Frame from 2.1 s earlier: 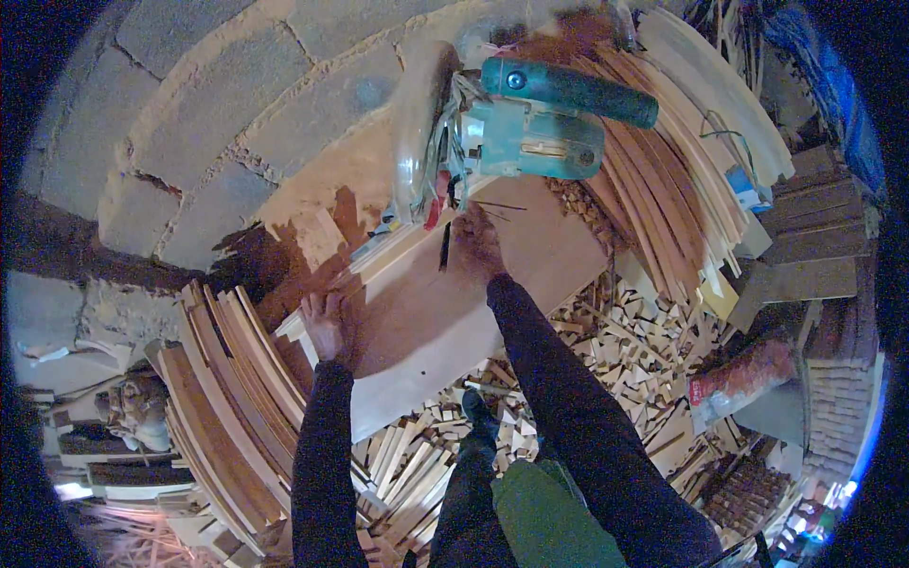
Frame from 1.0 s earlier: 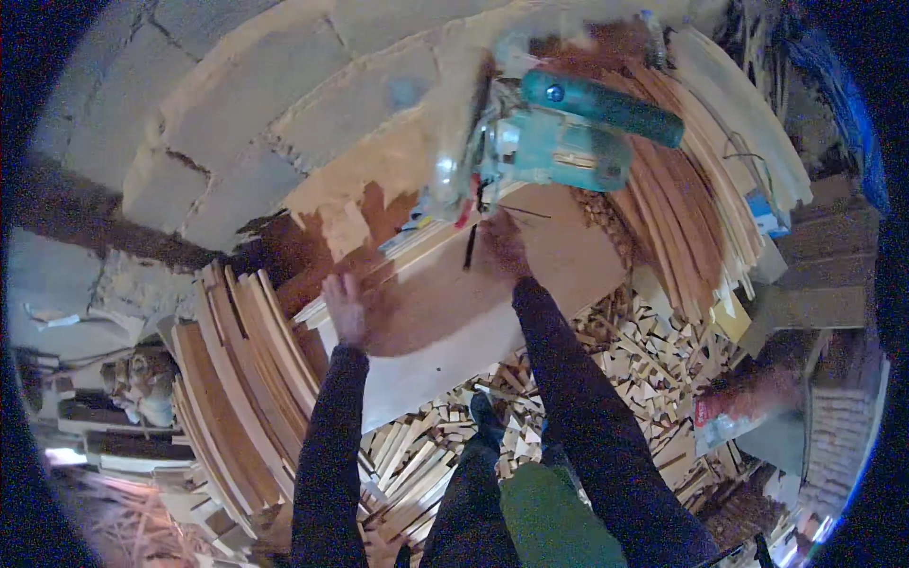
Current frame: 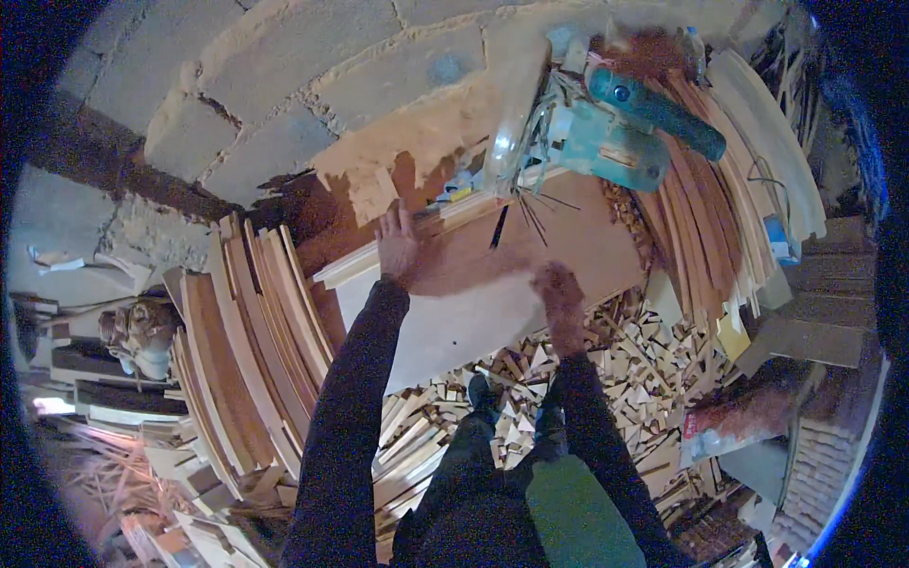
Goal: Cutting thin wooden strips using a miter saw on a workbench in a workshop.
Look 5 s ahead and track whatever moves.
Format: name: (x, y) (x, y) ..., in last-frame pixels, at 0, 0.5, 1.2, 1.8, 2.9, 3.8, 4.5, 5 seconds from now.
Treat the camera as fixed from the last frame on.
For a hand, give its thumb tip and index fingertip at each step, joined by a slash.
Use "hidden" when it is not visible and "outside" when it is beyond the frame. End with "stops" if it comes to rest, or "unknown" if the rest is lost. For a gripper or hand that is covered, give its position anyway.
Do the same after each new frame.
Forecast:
teal miter saw: (588, 136) (588, 136) (588, 136) (594, 135) (577, 154) (578, 139) stops
pair of thin wooden strips: (415, 237) (425, 233) (433, 231) (425, 228) (412, 228) (415, 236) (410, 240) (418, 242)
left hand: (430, 230)/(403, 200) (444, 230)/(433, 203) (452, 228)/(440, 206) (445, 231)/(437, 200) (445, 222)/(440, 196) (388, 317)/(367, 297) (335, 303)/(323, 302) (337, 305)/(336, 294)
right hand: (538, 284)/(545, 267) (634, 341)/(632, 331) (615, 104)/(626, 56) (604, 95)/(606, 71) (603, 174)/(613, 138) (635, 131)/(610, 90) (646, 137)/(614, 84) (639, 150)/(623, 98)

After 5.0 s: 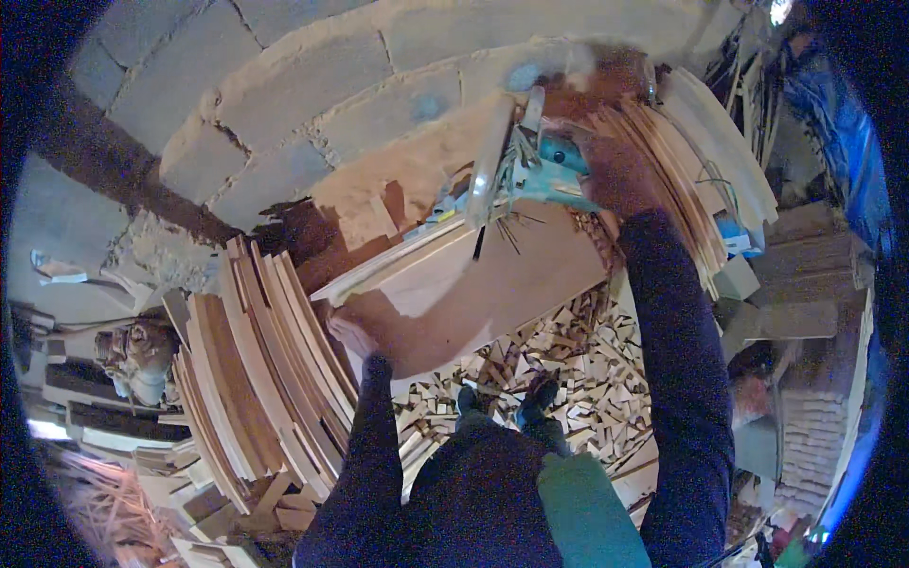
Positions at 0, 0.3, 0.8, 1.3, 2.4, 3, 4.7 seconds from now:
pair of thin wooden strips: (409, 260) (442, 262) (452, 271) (552, 285) (651, 186) hidden hidden
left hand: (339, 318)/(336, 310) (391, 327)/(376, 311) (416, 322)/(415, 306) (553, 361)/(547, 359) (692, 223)/(675, 215) (646, 280)/(639, 269) (452, 395)/(443, 382)
right hand: (587, 169)/(573, 131) (588, 167)/(572, 134) (580, 172)/(573, 144) (644, 314)/(650, 303) (629, 423)/(631, 417) (622, 415)/(623, 410) (585, 416)/(591, 411)

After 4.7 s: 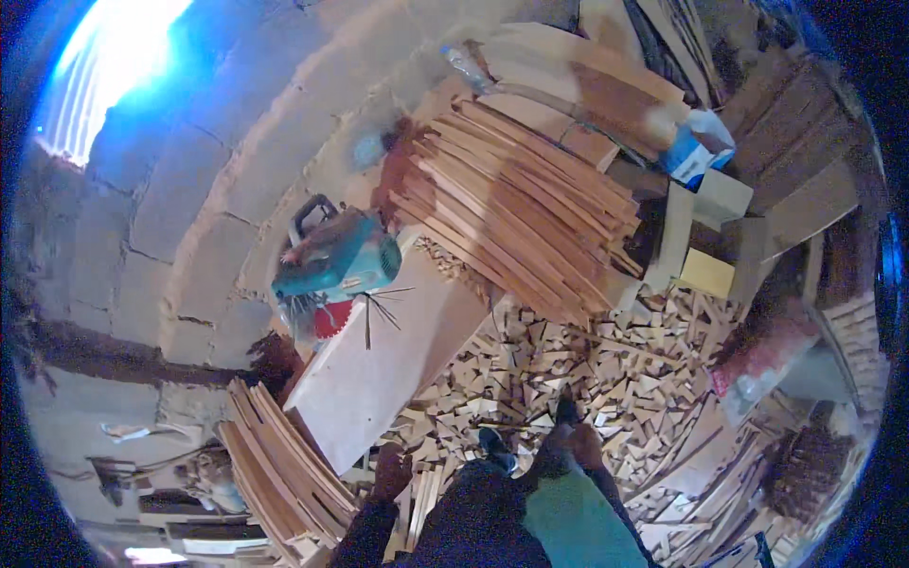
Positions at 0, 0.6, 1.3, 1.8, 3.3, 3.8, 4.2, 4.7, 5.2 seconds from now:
pair of thin wooden strips: hidden hidden hidden (301, 436) (291, 374) (312, 366) (315, 364) (313, 358) (282, 379)
left hand: (410, 456)/(400, 447) (403, 429)/(400, 418) (317, 462)/(306, 461) (314, 443)/(303, 443) (317, 437)/(305, 425) (319, 424)/(310, 412) (312, 414)/(309, 409) (316, 413)/(316, 407) (308, 408)/(308, 395)
right hand: (570, 438)/(577, 431) (564, 407)/(568, 407) (552, 416)/(556, 410) (495, 428)/(498, 425) (294, 413)/(288, 407) (311, 401)/(301, 392) (320, 387)/(309, 373) (317, 385)/(309, 369) (267, 384)/(274, 371)

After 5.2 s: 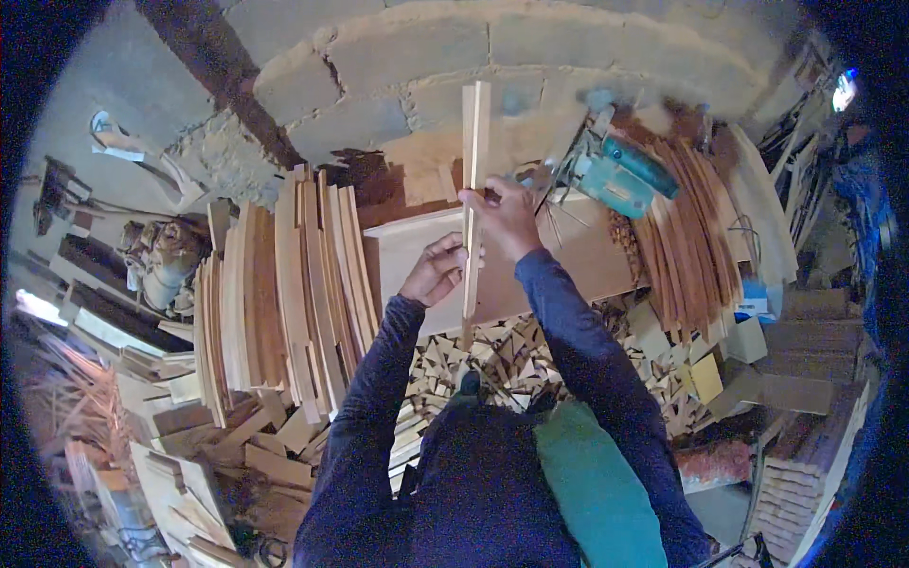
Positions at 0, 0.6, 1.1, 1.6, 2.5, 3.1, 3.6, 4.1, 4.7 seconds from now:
pair of thin wooden strips: (473, 206) (465, 215) (452, 196) (500, 224) (509, 296) (492, 288) (464, 231) stops
left hand: (465, 253)/(473, 240) (463, 260)/(462, 252) (446, 242)/(457, 223) (451, 294)/(444, 278) (473, 306)/(481, 292) (469, 301)/(479, 281) (440, 239)/(443, 231) (432, 238)/(432, 224) (431, 243)/(428, 225)
right hand: (466, 198)/(477, 192) (453, 198)/(467, 198) (450, 211)/(461, 215) (483, 256)/(474, 242) (580, 300)/(591, 295) (576, 281)/(581, 282) (543, 222)/(537, 230) (542, 219)/(536, 227) (543, 218)/(532, 221)

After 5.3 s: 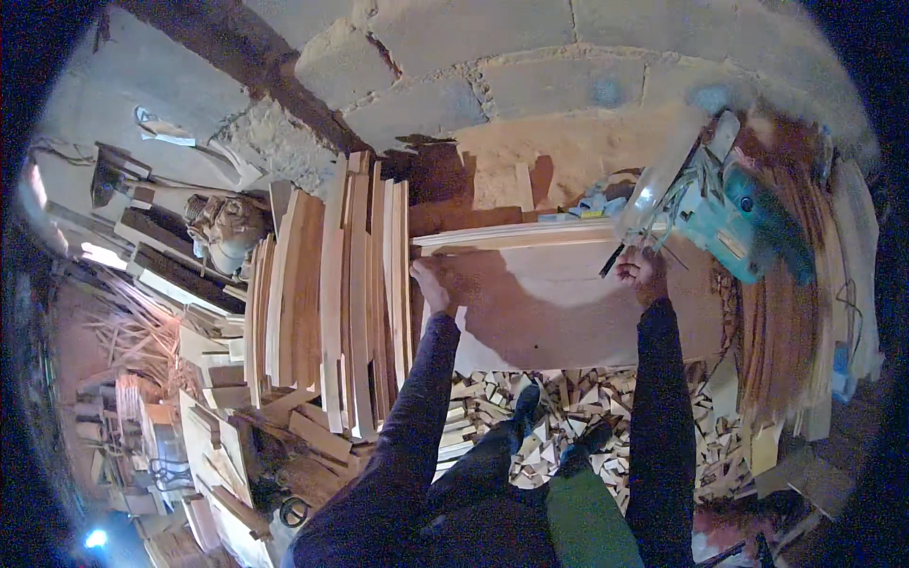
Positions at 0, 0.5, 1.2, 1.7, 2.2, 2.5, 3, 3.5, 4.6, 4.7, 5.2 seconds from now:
teal miter saw: (717, 217) (717, 217) (717, 217) (717, 217) (717, 217) (717, 217) (718, 213) (716, 212) (698, 226) (705, 217) (712, 207)
left hand: (414, 264)/(427, 254) (440, 267)/(426, 263) (463, 280)/(444, 262) (552, 241)/(554, 209) (569, 239)/(560, 215) (560, 236)/(559, 207) (562, 239)/(563, 210) (560, 241)/(563, 204) (563, 240)/(567, 211) (562, 238)/(563, 209) (560, 238)/(561, 206)
right hand: (638, 246)/(629, 248) (631, 245)/(623, 248) (639, 249)/(632, 245) (652, 407)/(655, 400) (750, 411)/(751, 399) (798, 232)/(825, 199) (735, 198)/(738, 161) (733, 196)/(747, 174) (713, 252)/(730, 223) (737, 236)/(737, 200) (759, 221)/(747, 165)

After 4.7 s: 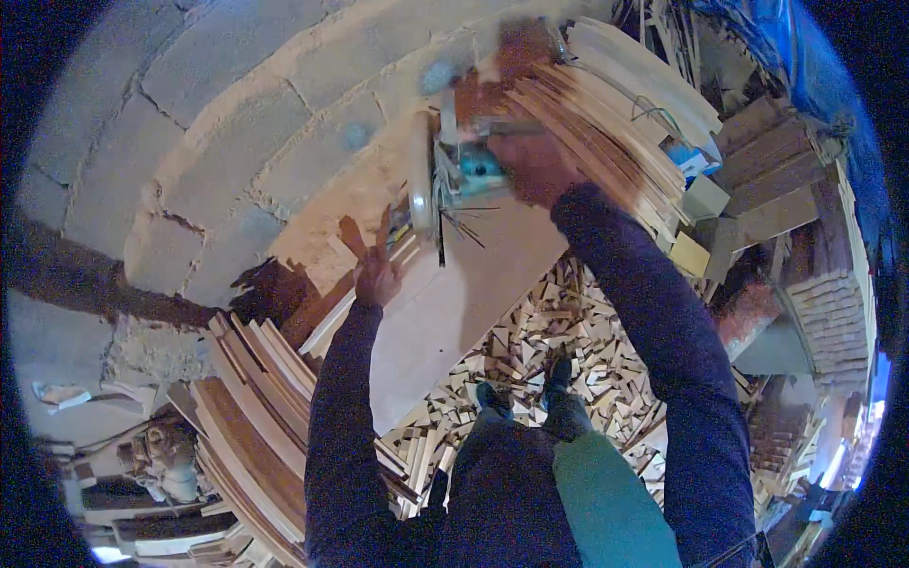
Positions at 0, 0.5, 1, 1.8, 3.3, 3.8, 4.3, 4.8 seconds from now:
pair of thin wooden strips: (369, 290) (372, 292) (375, 289) (375, 289) (438, 303) (610, 215) (612, 124) (593, 119)
left hand: (397, 267)/(382, 246) (395, 268)/(377, 245) (350, 355)/(327, 364) (355, 338)/(339, 320) (411, 367)/(407, 343) (601, 304)/(589, 299) (628, 128)/(618, 129) (622, 139)/(609, 134)
right hand: (502, 161)/(484, 139) (508, 138)/(472, 112) (514, 124)/(477, 97) (516, 136)/(487, 103) (497, 134)/(480, 103) (634, 358)/(635, 353) (638, 406)/(636, 411) (643, 407)/(639, 411)

